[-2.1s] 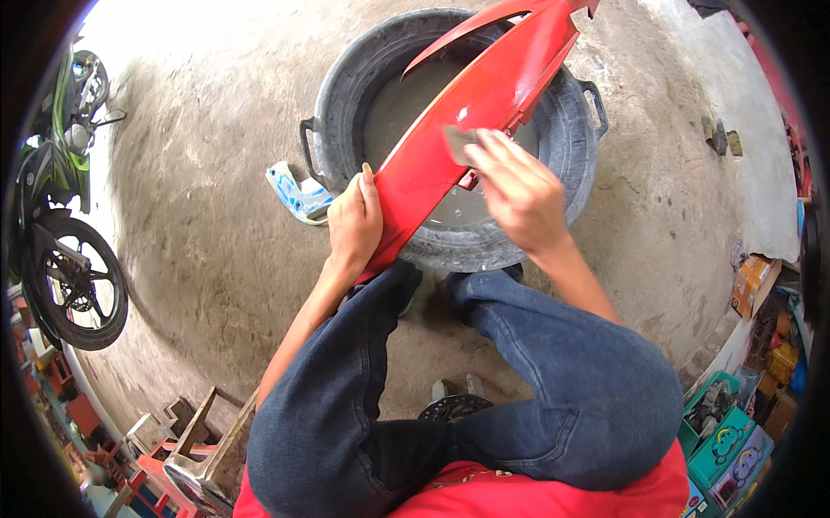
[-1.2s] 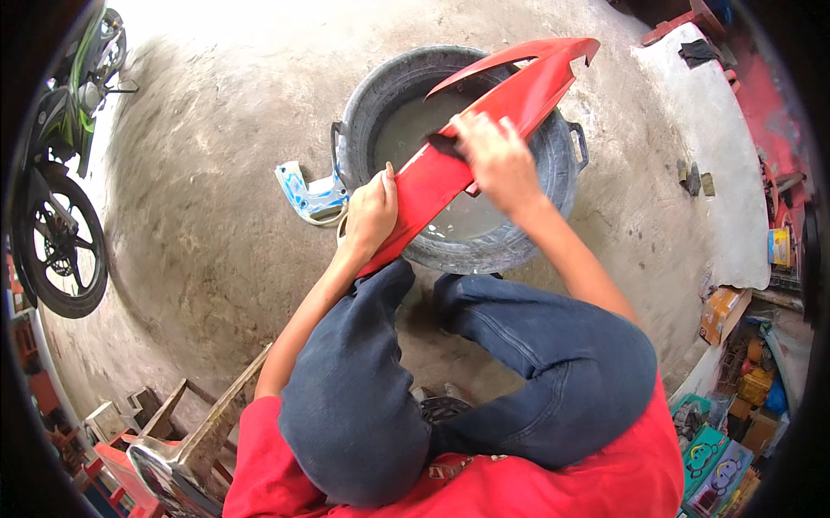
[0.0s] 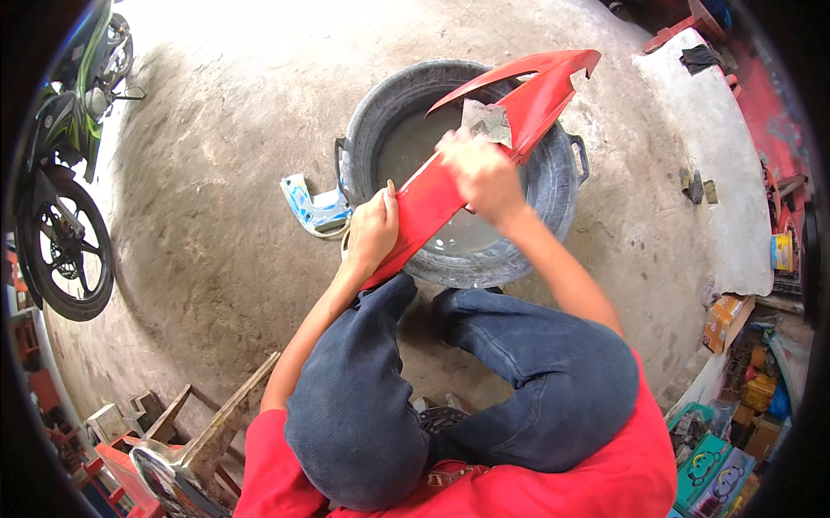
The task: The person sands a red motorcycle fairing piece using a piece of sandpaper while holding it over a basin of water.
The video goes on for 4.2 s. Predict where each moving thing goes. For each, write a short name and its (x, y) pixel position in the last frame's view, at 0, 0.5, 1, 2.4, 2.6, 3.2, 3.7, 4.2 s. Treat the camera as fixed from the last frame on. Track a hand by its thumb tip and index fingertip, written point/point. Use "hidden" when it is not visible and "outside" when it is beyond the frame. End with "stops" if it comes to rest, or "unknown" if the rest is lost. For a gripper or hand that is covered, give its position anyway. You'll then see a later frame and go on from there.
piece of gray sandpaper: (486, 123) (475, 118) (429, 178) (469, 133) (470, 132) (461, 155) (461, 150) (483, 136)
right hand: (450, 167)/(446, 146) (476, 140)/(477, 112) (442, 201)/(433, 182) (462, 153)/(471, 125) (461, 150)/(464, 127) (453, 177)/(464, 138) (458, 174)/(460, 151) (490, 152)/(488, 133)

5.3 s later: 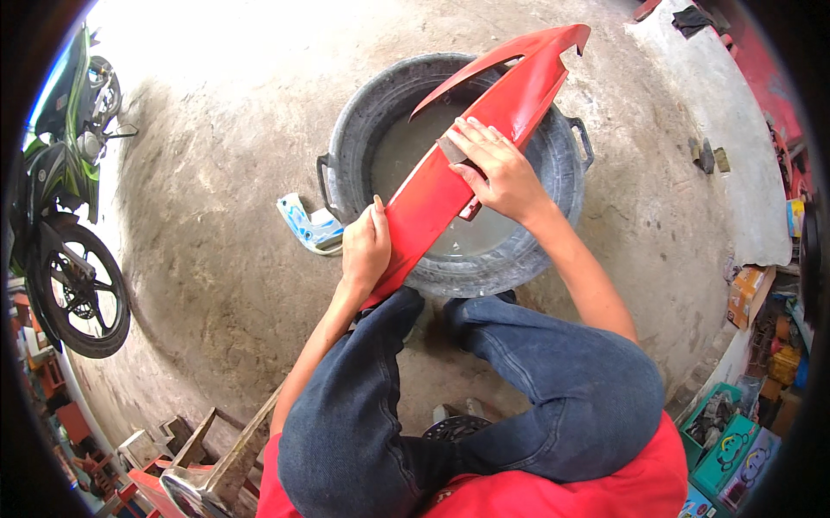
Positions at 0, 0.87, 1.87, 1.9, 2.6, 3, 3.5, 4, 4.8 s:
piece of gray sandpaper: (454, 146) (476, 129) (466, 113) (488, 89) (419, 215) (455, 197) (506, 134) (443, 167) (474, 128)
right hand: (458, 168)/(454, 134) (483, 165)/(461, 137) (487, 142)/(468, 119) (503, 114)/(489, 89) (441, 233)/(413, 217) (473, 218)/(463, 191) (507, 157)/(503, 133) (463, 193)/(441, 166) (485, 152)/(476, 127)

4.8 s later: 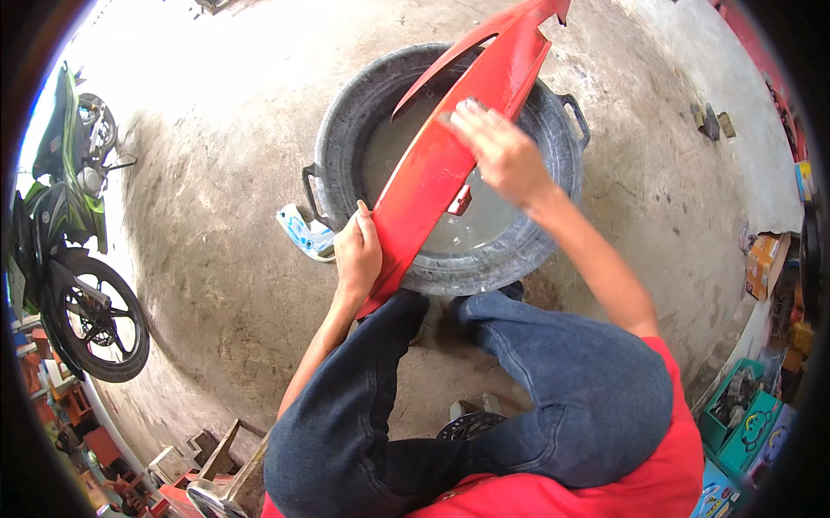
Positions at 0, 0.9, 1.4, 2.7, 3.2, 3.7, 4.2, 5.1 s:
piece of gray sandpaper: (456, 118) (426, 162) (460, 101) (409, 197) (399, 220) (441, 136) (467, 89) (493, 62)
right hand: (471, 142)/(458, 117) (446, 192)/(423, 162) (480, 135)/(459, 99) (441, 217)/(411, 192) (428, 237)/(397, 220) (463, 164)/(434, 142) (483, 119)/(462, 89) (505, 90)/(497, 65)

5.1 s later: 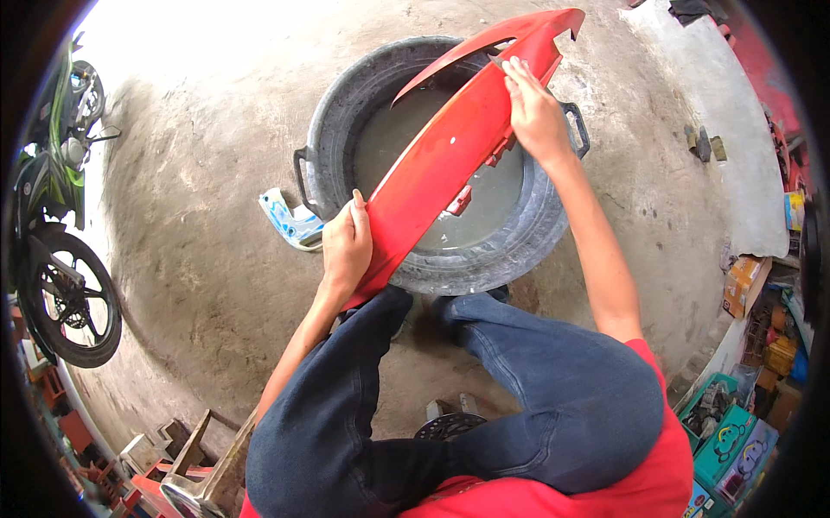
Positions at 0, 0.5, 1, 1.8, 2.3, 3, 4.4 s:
piece of gray sandpaper: (499, 62) (496, 75) (433, 125) (441, 107) (396, 214) (467, 72) (516, 60)
right hand: (508, 91)/(502, 65) (501, 102)/(494, 74) (462, 157)/(436, 125) (462, 141)/(446, 105) (427, 233)/(408, 202) (490, 100)/(475, 72) (518, 80)/(516, 63)

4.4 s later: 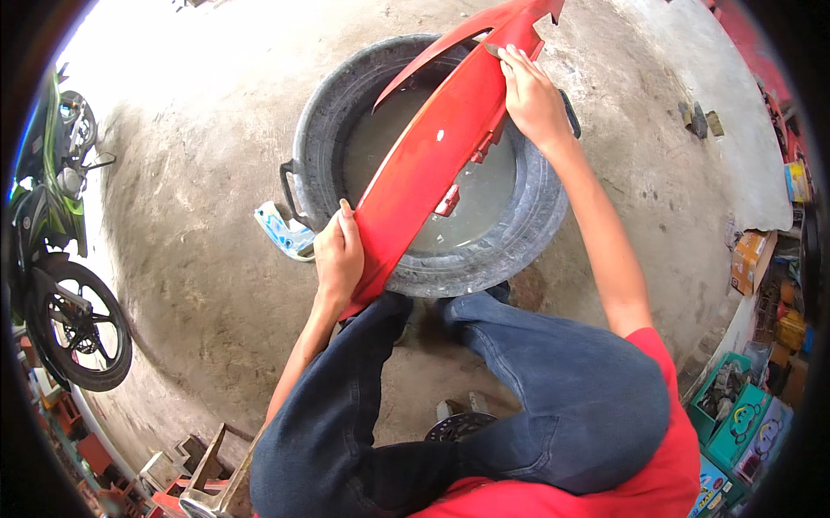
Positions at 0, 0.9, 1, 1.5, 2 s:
piece of gray sandpaper: (497, 52) (473, 72) (474, 71) (407, 119) (389, 194)
right hand: (500, 72)/(497, 54) (484, 100)/(474, 72) (487, 98)/(476, 68) (432, 150)/(414, 119) (417, 216)/(390, 190)

